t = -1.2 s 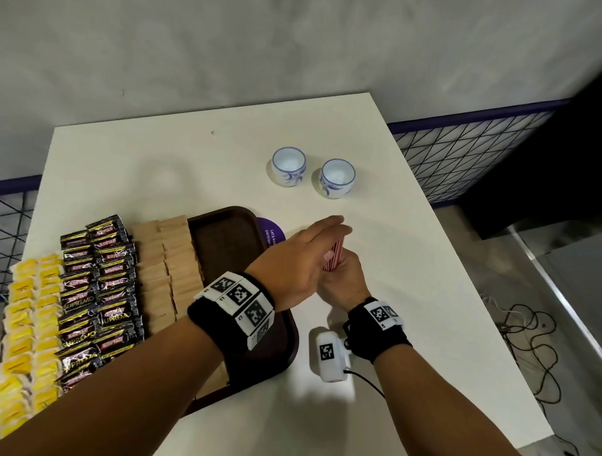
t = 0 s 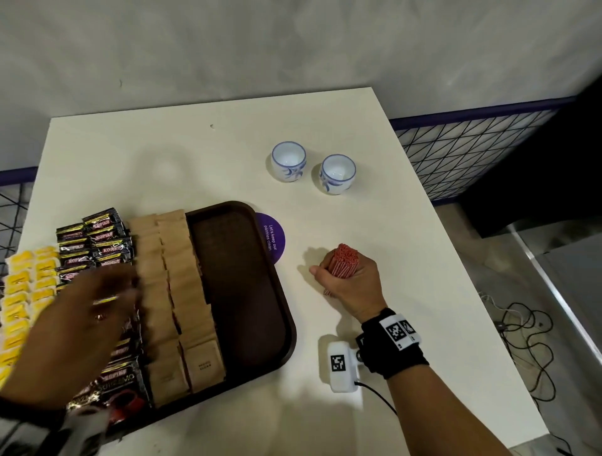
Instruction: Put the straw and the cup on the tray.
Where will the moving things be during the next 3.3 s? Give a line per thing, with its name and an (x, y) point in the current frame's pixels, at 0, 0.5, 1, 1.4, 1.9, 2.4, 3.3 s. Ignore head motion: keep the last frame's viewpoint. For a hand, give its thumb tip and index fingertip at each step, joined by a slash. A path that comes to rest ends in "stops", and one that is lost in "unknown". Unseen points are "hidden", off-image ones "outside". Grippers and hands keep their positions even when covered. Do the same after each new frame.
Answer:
bundle of red straws: (343, 262) (340, 275) (323, 264) (236, 258) (232, 249) (228, 225) (224, 226)
right hand: (312, 266)/(327, 274) (313, 282)/(321, 280) (296, 267)/(305, 274) (227, 273)/(227, 276) (219, 260)/(217, 265) (229, 246)/(237, 239) (229, 244)/(242, 229)

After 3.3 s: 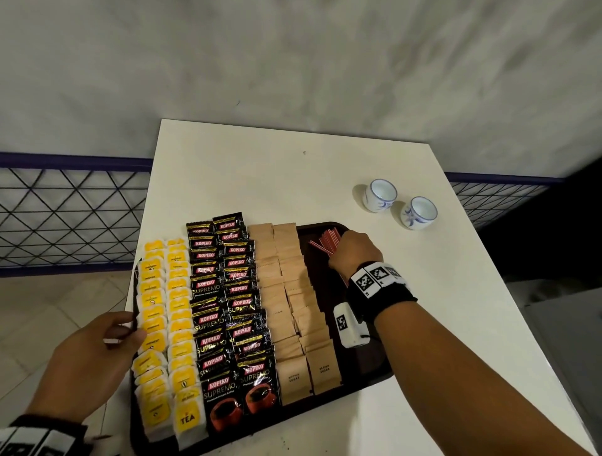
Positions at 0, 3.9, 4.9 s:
bundle of red straws: (328, 244) (452, 226) (452, 226)
blue and white cup: (380, 196) (380, 196) (421, 225)
brown tray with sachets: (256, 324) (297, 296) (307, 292)
left hand: (141, 333)/(133, 322) (181, 303)/(184, 294) (200, 297)/(206, 289)
right hand: (335, 260)/(344, 248) (410, 217)/(413, 186) (421, 235)/(416, 202)

